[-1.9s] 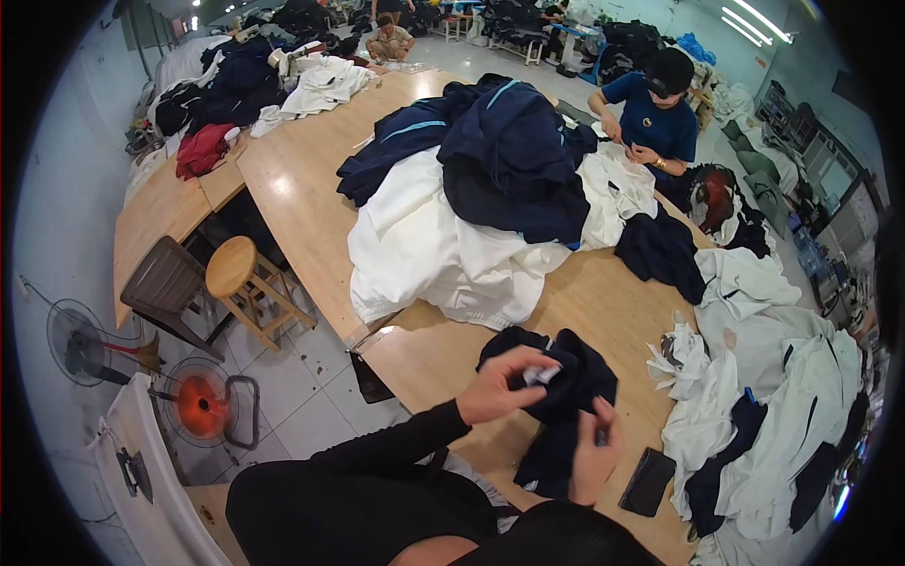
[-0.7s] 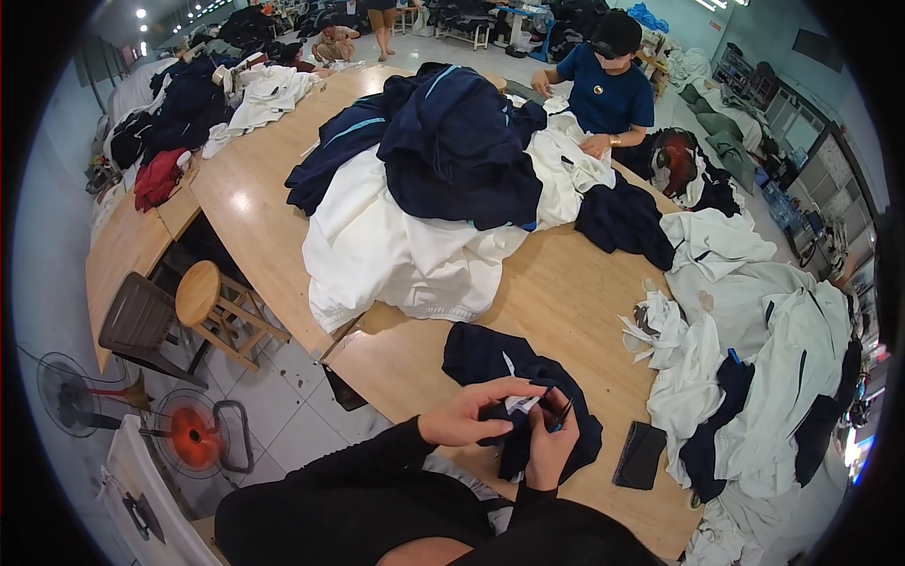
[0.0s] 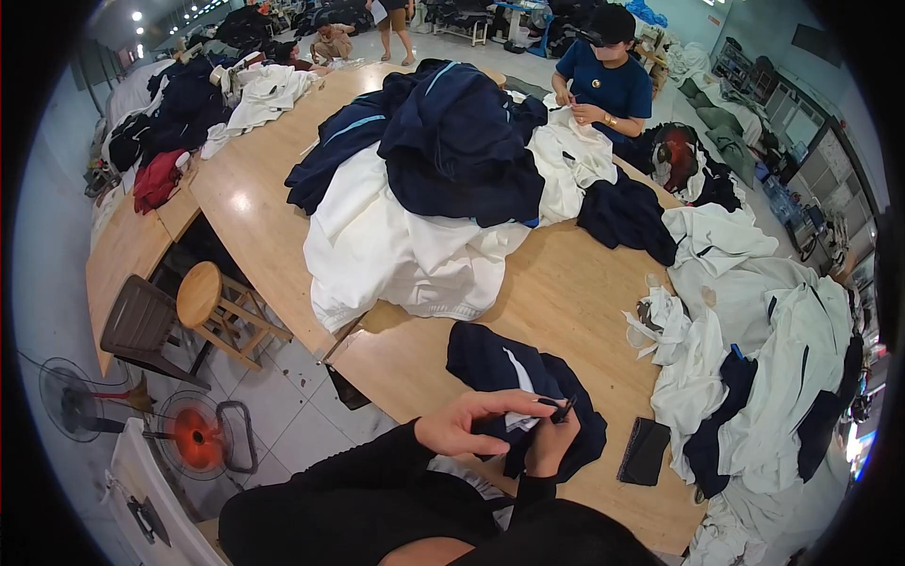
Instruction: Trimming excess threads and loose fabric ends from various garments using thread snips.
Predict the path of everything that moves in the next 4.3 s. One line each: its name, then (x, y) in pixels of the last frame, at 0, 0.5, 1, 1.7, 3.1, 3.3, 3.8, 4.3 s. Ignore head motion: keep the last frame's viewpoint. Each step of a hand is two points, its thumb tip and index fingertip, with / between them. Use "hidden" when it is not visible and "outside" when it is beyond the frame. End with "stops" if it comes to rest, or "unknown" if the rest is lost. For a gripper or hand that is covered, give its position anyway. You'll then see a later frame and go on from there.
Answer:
navy shorts with white label: (526, 385) (519, 388) (522, 389) (512, 390) (515, 392) (513, 397) (513, 393) (517, 406)
blue thread snips: (563, 412) (566, 417) (536, 407) (557, 425) (569, 435) (586, 448) (604, 445) (589, 452)
left hand: (505, 450)/(548, 411) (444, 370)/(456, 348) (463, 381)/(477, 362) (440, 385)/(441, 372) (463, 357)/(472, 360) (448, 348)/(463, 347) (429, 335)/(437, 343) (433, 345)/(472, 351)
right hand: (541, 402)/(547, 397) (555, 401)/(553, 397) (514, 394)/(519, 396) (563, 403)/(562, 394) (535, 445)/(553, 434) (595, 428)/(590, 423) (600, 427)/(601, 422) (584, 431)/(584, 425)

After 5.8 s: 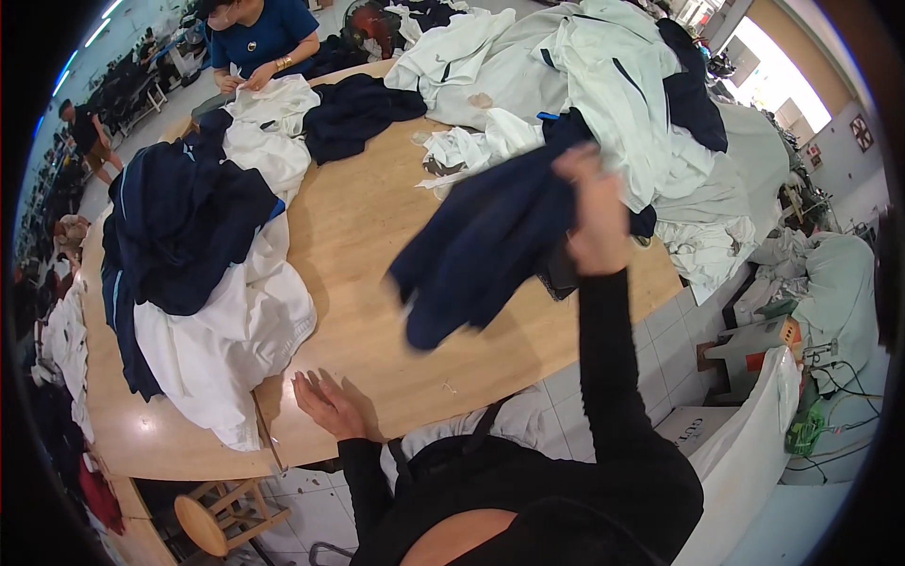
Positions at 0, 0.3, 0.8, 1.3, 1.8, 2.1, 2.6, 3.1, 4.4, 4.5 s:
navy shorts with white label: (484, 241) (642, 102) (617, 123) stops
navy shorts with light blue stripes: hidden hidden hidden hidden (166, 247) (157, 228) (369, 274) (415, 290) (412, 303) (414, 302)
blue thread snips: hidden (693, 197) (507, 327) (459, 333) (453, 326) (450, 328) (481, 326) (481, 317) (497, 311) (528, 313)
left hand: (323, 382)/(299, 371) (325, 382)/(300, 372) (342, 358)/(314, 345) (345, 341)/(297, 329) (185, 283)/(165, 279) (149, 279)/(136, 259) (358, 333)/(343, 322) (390, 374)/(381, 350) (388, 372)/(390, 362) (383, 366)/(384, 356)
right hand: (567, 151)/(565, 155) (677, 159)/(677, 147) (494, 322)/(490, 322) (441, 327)/(435, 337) (439, 323)/(435, 328) (436, 325)/(432, 329) (485, 303)/(471, 297) (468, 312)/(465, 308) (474, 314)/(476, 294) (509, 307)/(509, 282)

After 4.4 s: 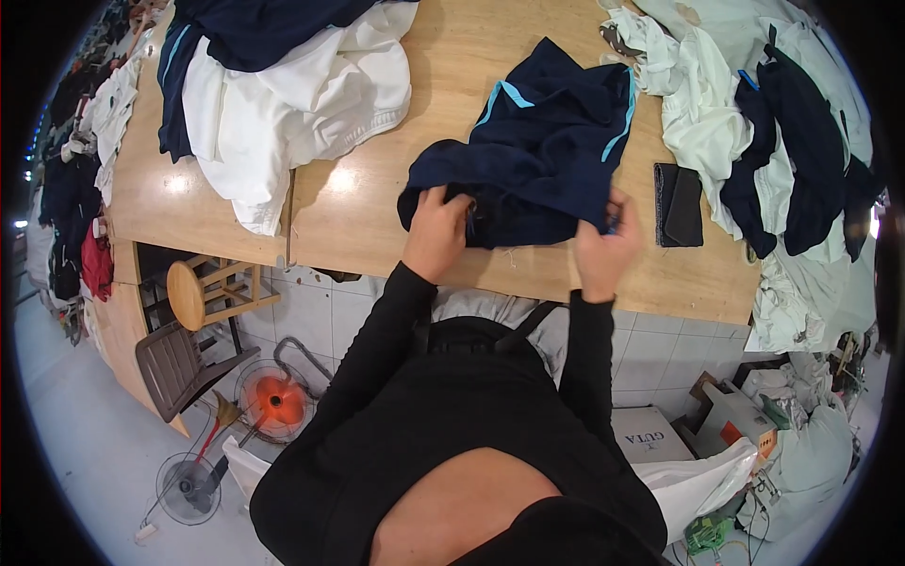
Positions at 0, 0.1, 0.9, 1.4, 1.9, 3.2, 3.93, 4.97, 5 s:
navy shorts with light blue stripes: (530, 153) (536, 154) (514, 151) (523, 152) (538, 174) (529, 185) (500, 170) (484, 178) (482, 179)
blue thread snips: (612, 218) (648, 246) (597, 259) (576, 259) (587, 255) (633, 261) (641, 248) (589, 221) (583, 216)
left hand: (459, 210)/(467, 201) (457, 201)/(464, 191) (443, 256)/(443, 235) (462, 199)/(463, 184) (471, 217)/(499, 206) (463, 206)/(468, 197) (366, 181)/(355, 168) (484, 240)/(458, 159) (485, 245)/(458, 161)
right hand: (588, 205)/(603, 187) (633, 225)/(650, 201) (594, 266)/(609, 228) (556, 246)/(550, 248) (564, 231)/(563, 214) (624, 240)/(624, 227) (617, 227)/(614, 226) (579, 209)/(585, 172) (579, 201)/(582, 166)

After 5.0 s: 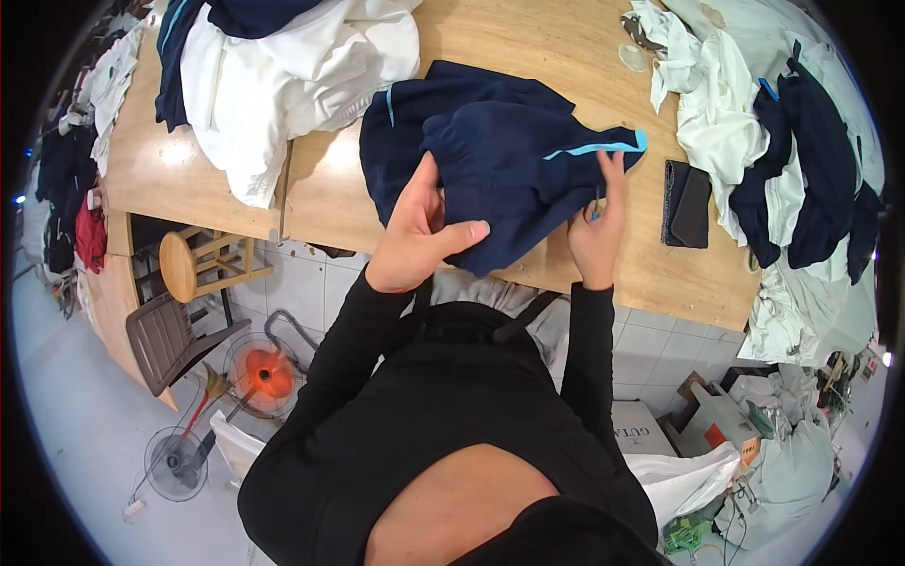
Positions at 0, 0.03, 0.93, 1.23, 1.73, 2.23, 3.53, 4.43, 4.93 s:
navy shorts with light blue stripes: (488, 158) (486, 160) (536, 177) (535, 146) (482, 123) (482, 120) (507, 130) stops
blue thread snips: (595, 211) (590, 206) (714, 288) (641, 309) (629, 221) (638, 221) stops
left hand: (485, 224)/(462, 137) (486, 229)/(462, 139) (518, 238)/(532, 165) (358, 56)/(346, 44) (393, 198)/(395, 163) (378, 181)/(385, 175) (466, 200)/(471, 143) (460, 204)/(441, 121) (465, 207)/(436, 114)
right hand: (584, 196)/(593, 159) (585, 189)/(590, 153) (709, 258)/(726, 251) (590, 287)/(601, 264) (630, 222)/(649, 205) (543, 197)/(546, 188) (553, 224)/(560, 170) (586, 231)/(611, 155) (568, 232)/(597, 160)

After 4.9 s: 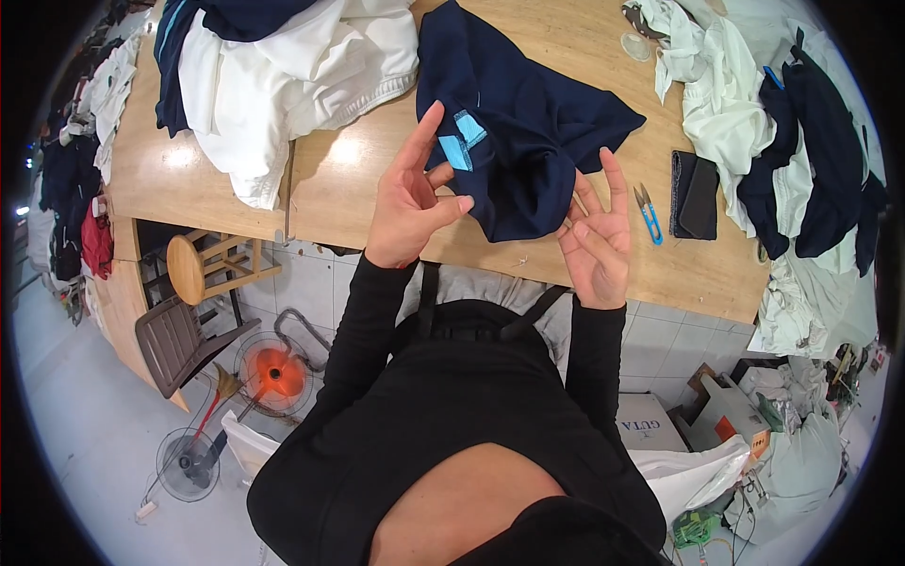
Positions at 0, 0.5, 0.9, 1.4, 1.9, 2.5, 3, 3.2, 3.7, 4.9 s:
blue thread snips: (648, 215) (644, 207) (645, 210) (568, 251) (589, 248) (566, 241) (550, 262) (554, 267) (554, 261) (545, 236)
left hand: (472, 203)/(440, 110) (478, 241)/(450, 120) (484, 250)/(461, 119) (485, 260)/(513, 149) (477, 258)/(504, 145) (482, 261)/(493, 148) (490, 223)/(489, 148) (489, 221)/(486, 143) (488, 230)/(497, 151) (496, 234)/(488, 142)
right hand: (576, 227)/(606, 154) (637, 222)/(651, 201) (646, 228)/(653, 213) (525, 215)/(541, 195) (549, 228)/(560, 222) (535, 211)/(540, 203) (520, 220)/(528, 216) (527, 222)/(533, 214) (530, 219)/(535, 210) (526, 231)/(548, 202)

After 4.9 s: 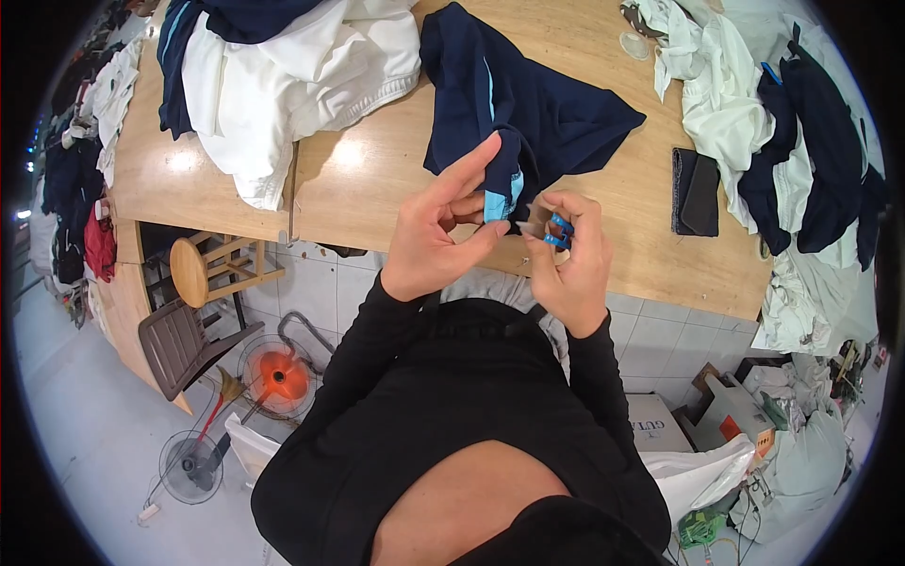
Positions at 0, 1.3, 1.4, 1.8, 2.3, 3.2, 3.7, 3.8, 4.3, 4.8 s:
blue thread snips: (549, 231) (540, 219) (540, 219) (535, 218) (547, 220) (536, 218) (538, 258) (537, 247) (572, 242) (555, 235)
left hand: (501, 229)/(491, 138) (502, 227)/(488, 137) (501, 227)/(490, 138) (503, 227)/(487, 135) (506, 227)/(495, 136) (501, 224)/(489, 134) (504, 235)/(516, 149) (504, 234)/(514, 146) (489, 202)/(480, 135) (502, 206)/(491, 138)
right hand: (530, 226)/(551, 197) (520, 220)/(550, 216) (520, 219)/(550, 216) (520, 215)/(546, 215) (523, 220)/(552, 208) (522, 213)/(546, 214) (508, 211)/(522, 196) (521, 206)/(526, 196) (546, 211)/(551, 211) (513, 209)/(529, 204)

